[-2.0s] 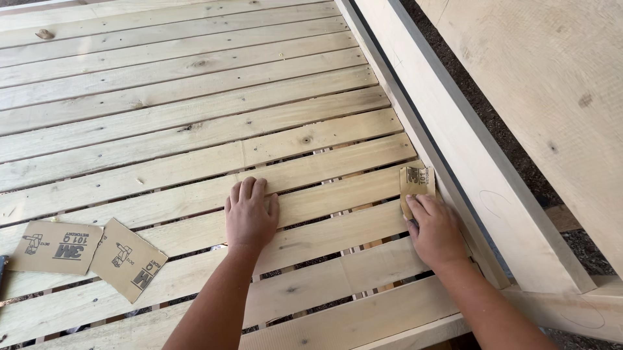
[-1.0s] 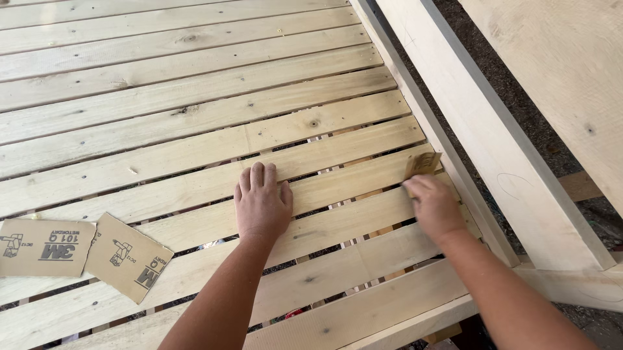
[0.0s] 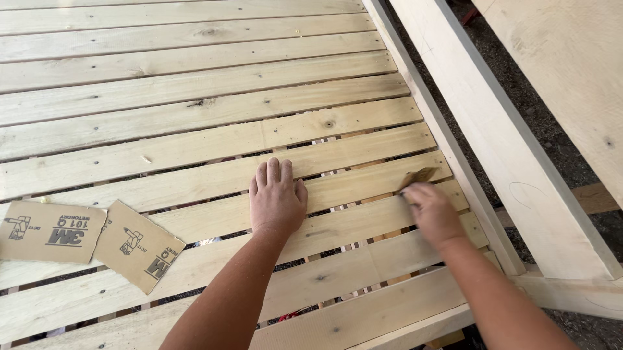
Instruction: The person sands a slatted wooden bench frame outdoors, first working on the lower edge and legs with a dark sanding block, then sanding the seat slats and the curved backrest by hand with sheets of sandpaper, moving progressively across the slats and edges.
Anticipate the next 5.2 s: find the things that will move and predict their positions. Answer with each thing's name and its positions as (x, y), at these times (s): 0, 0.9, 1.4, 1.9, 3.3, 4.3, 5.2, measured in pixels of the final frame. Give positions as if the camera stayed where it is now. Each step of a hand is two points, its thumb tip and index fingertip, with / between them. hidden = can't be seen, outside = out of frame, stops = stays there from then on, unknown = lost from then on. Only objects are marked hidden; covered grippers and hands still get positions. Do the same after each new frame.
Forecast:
folded sheet of sandpaper: (416, 180) (419, 180) (382, 191) (345, 199) (427, 189) (403, 217) (367, 206)
left hand: (299, 183)/(284, 161) (299, 183)/(285, 163) (299, 183)/(284, 163) (297, 184)/(281, 163) (288, 185)/(274, 168) (287, 184)/(273, 168) (302, 203)/(306, 170)
right hand: (410, 204)/(403, 191) (410, 201)/(405, 189) (372, 212)/(367, 197) (340, 226)/(330, 210) (410, 222)/(404, 212) (379, 251)/(390, 232) (355, 240)/(354, 222)

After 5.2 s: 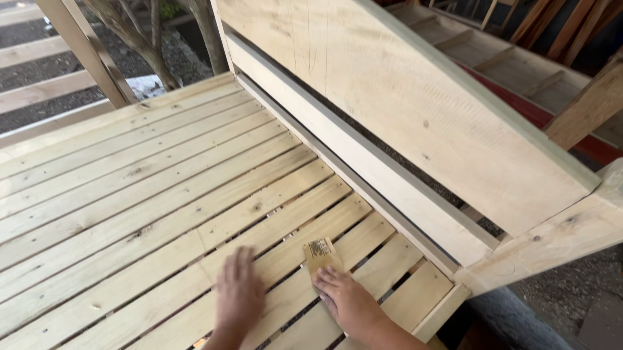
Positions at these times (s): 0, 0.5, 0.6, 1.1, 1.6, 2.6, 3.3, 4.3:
folded sheet of sandpaper: (321, 259) (283, 164) (298, 128) (377, 102) (267, 5) outside (347, 95) (272, 58)
left hand: (263, 281)/(256, 249) (289, 176)/(285, 166) (310, 139)/(303, 123) (387, 105)/(375, 77) (274, 12)/outside outside (353, 103)/(344, 75) (277, 62)/(277, 59)
right hand: (322, 295)/(316, 278) (341, 189)/(340, 162) (345, 149)/(344, 119) (342, 45)/outside (322, 9)/(348, 12) (363, 87)/(363, 72) (370, 80)/(385, 65) (385, 69)/(404, 54)

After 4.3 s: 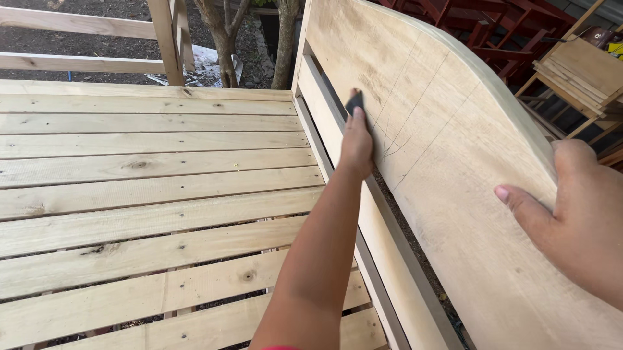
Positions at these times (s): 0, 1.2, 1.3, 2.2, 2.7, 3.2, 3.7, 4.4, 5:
folded sheet of sandpaper: (354, 102) (377, 167) (378, 166) (376, 148) (390, 177) (390, 166) (383, 164) (349, 113) (355, 115)
left hand: (359, 110)/(359, 104) (386, 174)/(377, 167) (386, 180)/(376, 171) (383, 168)/(370, 148) (394, 192)/(380, 179) (418, 185)/(387, 175) (403, 165)/(375, 159) (361, 115)/(349, 121) (385, 133)/(360, 123)
right hand: (505, 194)/(539, 188) (490, 200)/(541, 199) (488, 200)/(540, 201) (489, 203)/(535, 194) (477, 199)/(500, 122) (386, 246)/(398, 213) (383, 255)/(403, 241) (378, 262)/(410, 242) (378, 260)/(405, 235)

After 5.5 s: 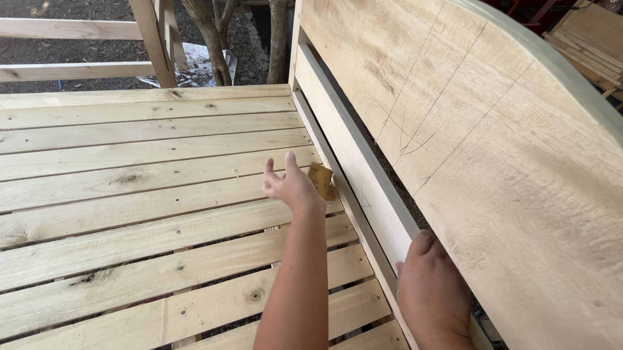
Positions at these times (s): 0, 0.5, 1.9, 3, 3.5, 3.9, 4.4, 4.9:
folded sheet of sandpaper: (321, 181) (310, 200) (358, 135) (379, 172) (352, 83) (370, 82) (446, 172) (482, 219)
left hand: (290, 155)/(276, 156) (289, 199)/(292, 190) (360, 137)/(374, 142) (401, 194)/(389, 171) (375, 91)/(368, 74) (392, 104)/(387, 77) (455, 216)/(464, 180) (466, 232)/(471, 193)

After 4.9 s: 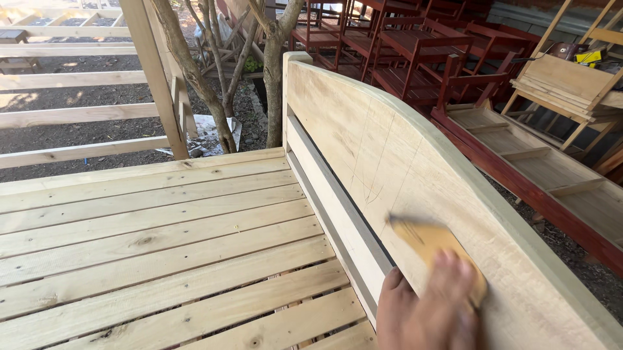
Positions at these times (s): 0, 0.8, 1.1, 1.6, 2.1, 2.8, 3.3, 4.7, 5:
folded sheet of sandpaper: (440, 253) (388, 145) (367, 105) (334, 107) outside (342, 162) (370, 226) (309, 170) (320, 192)
left hand: (428, 265)/(430, 232) (407, 175)/(404, 144) (397, 128)/(393, 98) (358, 101)/(356, 91) outside (363, 173)/(356, 154) (379, 260)/(387, 246) (318, 168)/(319, 167) (332, 200)/(332, 196)
right hand: (387, 301)/(410, 271) (390, 305)/(406, 272) (390, 305)/(403, 272) (396, 310)/(412, 271) outside/(457, 349) outside outside outside outside

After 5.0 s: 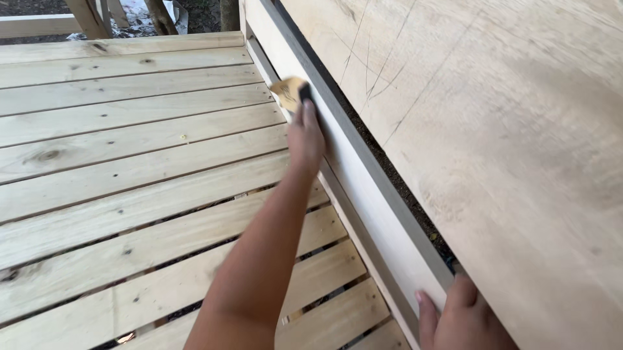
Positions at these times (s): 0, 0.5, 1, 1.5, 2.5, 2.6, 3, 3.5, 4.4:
folded sheet of sandpaper: (292, 93) (295, 293) (245, 309) (334, 280) (337, 265) (335, 263) (341, 272) (366, 310) outside
left hand: (308, 102)/(307, 99) (279, 345)/(296, 322) outside/(253, 334) (340, 326)/(347, 297) (357, 299)/(354, 267) (360, 300)/(356, 270) (360, 318)/(364, 281) outside/(388, 327) (273, 316)/(268, 311)
right hand: (424, 300)/(472, 280) (401, 285)/(433, 244) outside outside outside outside outside outside outside

